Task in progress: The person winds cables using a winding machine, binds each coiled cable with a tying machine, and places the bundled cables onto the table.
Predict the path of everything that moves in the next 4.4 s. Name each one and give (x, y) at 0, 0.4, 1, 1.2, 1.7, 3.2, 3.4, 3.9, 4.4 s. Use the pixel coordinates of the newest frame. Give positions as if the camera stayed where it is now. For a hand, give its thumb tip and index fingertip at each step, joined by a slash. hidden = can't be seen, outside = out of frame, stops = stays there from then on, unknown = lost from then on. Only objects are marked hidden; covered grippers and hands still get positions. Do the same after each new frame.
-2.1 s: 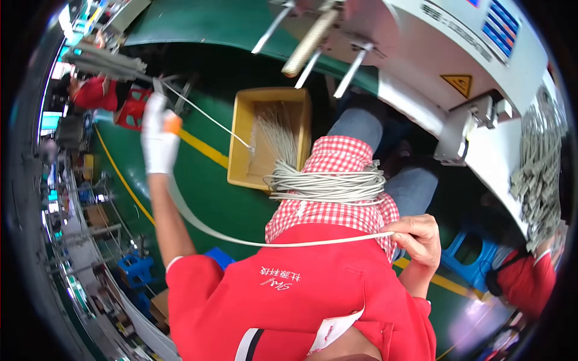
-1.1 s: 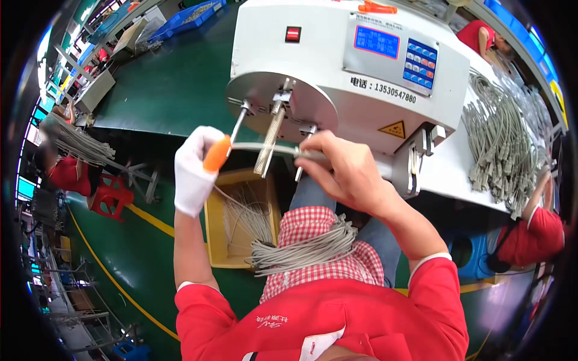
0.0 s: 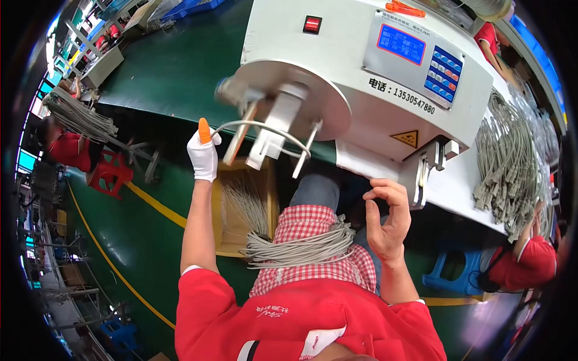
grey cable with connector: (257, 125) (267, 140) (260, 180) (296, 220) (388, 236) (419, 264) (397, 256) (398, 254) (477, 225)
left hand: (208, 128)/(214, 138) (209, 134)/(213, 139) (205, 155)/(231, 152) (286, 216)/(274, 214) (375, 235)/(376, 234) (387, 253)/(393, 246) (371, 251)/(371, 246) (370, 256)/(377, 249) (374, 233)/(378, 232)
right hand: (368, 202)/(376, 190) (341, 178)/(353, 157) (290, 202)/(288, 187) (317, 265)/(308, 215) (391, 240)/(395, 229) (413, 258)/(420, 248) (392, 254)/(397, 248) (396, 256)/(406, 239) (487, 225)/(493, 219)

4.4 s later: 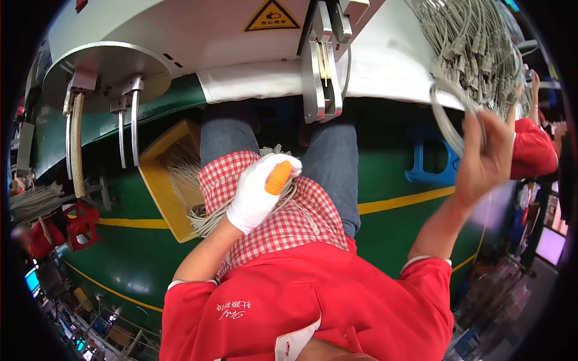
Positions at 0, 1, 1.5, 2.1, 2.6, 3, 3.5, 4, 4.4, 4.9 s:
grey cable with connector: (454, 117) (394, 54) stops
grey cable with connector: hidden hidden (209, 248) (141, 266) (142, 218) (205, 212) (79, 189) (71, 109) (89, 114) (124, 118)
left hand: (288, 171)/(296, 166) (205, 218)/(205, 215) (201, 227)/(193, 218) (103, 253)/(113, 250) (141, 227)/(137, 211) (185, 210)/(188, 207) (68, 201)/(65, 200) (76, 117)/(74, 117) (78, 159)/(93, 164) (76, 159)/(85, 161)
right hand: (472, 117)/(481, 107) (246, 190)/(247, 183) (219, 251)/(220, 245) (238, 218)/(237, 214) (263, 213)/(264, 210) (259, 205)/(249, 200) (118, 185)/(110, 170) (83, 111)/(85, 86) (210, 150)/(202, 120) (215, 173)/(203, 153)

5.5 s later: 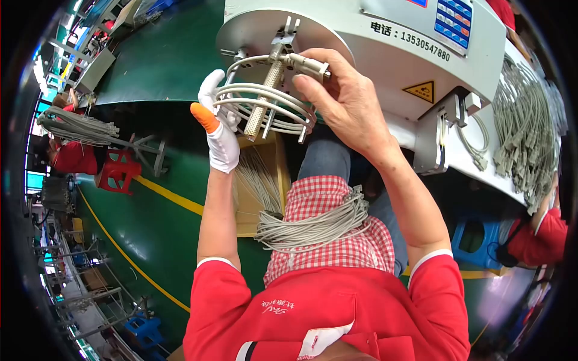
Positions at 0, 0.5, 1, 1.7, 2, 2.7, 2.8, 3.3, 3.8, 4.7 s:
grey cable with connector: (265, 101) (227, 158) (328, 228) (350, 226) (368, 226) (413, 184) (418, 160) (412, 146) (419, 228) (411, 230)
left hand: (188, 107)/(222, 73) (199, 129)/(213, 127) (306, 221)/(301, 219) (345, 234)/(347, 222) (364, 225)/(370, 214) (427, 166)/(428, 159) (436, 139)/(435, 127) (430, 122)/(426, 117) (413, 205)/(434, 197) (403, 222)/(408, 217)
right hand: (300, 80)/(305, 60) (263, 188)/(261, 159) (323, 241)/(325, 217) (363, 230)/(363, 217) (381, 215)/(384, 205) (450, 165)/(451, 161) (455, 142)/(457, 142) (446, 122)/(449, 123) (444, 209)/(447, 200) (420, 222)/(432, 206)

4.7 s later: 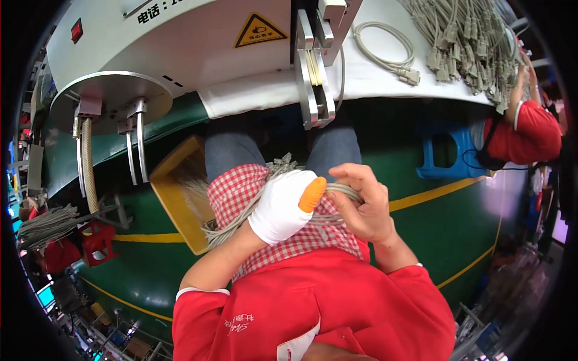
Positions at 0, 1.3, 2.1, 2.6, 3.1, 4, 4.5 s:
grey cable with connector: (336, 197) (388, 47) stops
grey cable with connector: hidden hidden (118, 308) (202, 217) (169, 211) (76, 147) (127, 135)
left hand: (314, 197)/(317, 189) (203, 226)/(204, 217) (84, 287)/(81, 277) (190, 229)/(186, 213) (143, 227)/(157, 226) (86, 158)/(89, 155) (82, 169)/(95, 166)
right hand: (331, 192)/(335, 169) (245, 213)/(239, 206) (258, 202)/(253, 196) (234, 228)/(235, 224) (246, 203)/(242, 189) (110, 133)/(94, 107) (188, 149)/(173, 124)

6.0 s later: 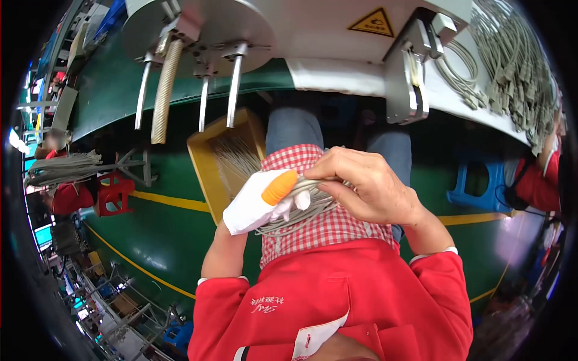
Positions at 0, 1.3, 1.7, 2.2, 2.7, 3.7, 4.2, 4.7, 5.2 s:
grey cable with connector: (307, 191) (395, 91) (415, 155) (391, 173) (401, 191) (457, 76) stops
grey cable with connector: hidden hidden hidden hidden hidden hidden (308, 206) (254, 245) (141, 284)
left hand: (291, 198)/(300, 190) (399, 56)/(388, 46) (396, 120)/(425, 107) (378, 183)/(377, 175) (382, 181)/(390, 172) (238, 193)/(239, 188) (282, 215)/(279, 198) (229, 237)/(237, 240) (90, 239)/(83, 227)
right hand: (320, 189)/(315, 175) (417, 55)/(422, 59) (432, 133)/(440, 119) (399, 176)/(406, 164) (401, 183)/(411, 169) (451, 78)/(460, 70) (331, 203)/(331, 196) (314, 245)/(313, 238) (324, 245)/(318, 240)

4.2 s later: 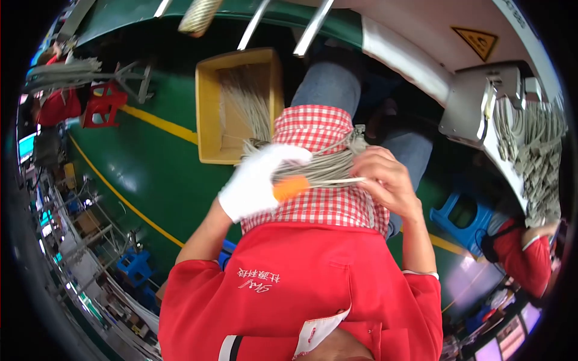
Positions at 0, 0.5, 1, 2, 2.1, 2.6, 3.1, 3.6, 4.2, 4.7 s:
grey cable with connector: (334, 181) (243, 198) (108, 238) outside outside outside outside outside outside (300, 155)
left hand: (302, 182)/(305, 161) (213, 178)/(220, 183) (57, 163)/(51, 145) (131, 5)/(127, 9) outside outside (152, 8)/(171, 21) (158, 16)/(173, 25) outside (288, 146)/(268, 139)
right hand: (357, 186)/(361, 179) (331, 229)/(332, 221) (345, 233)/(340, 226) (308, 13)/outside outside unknown

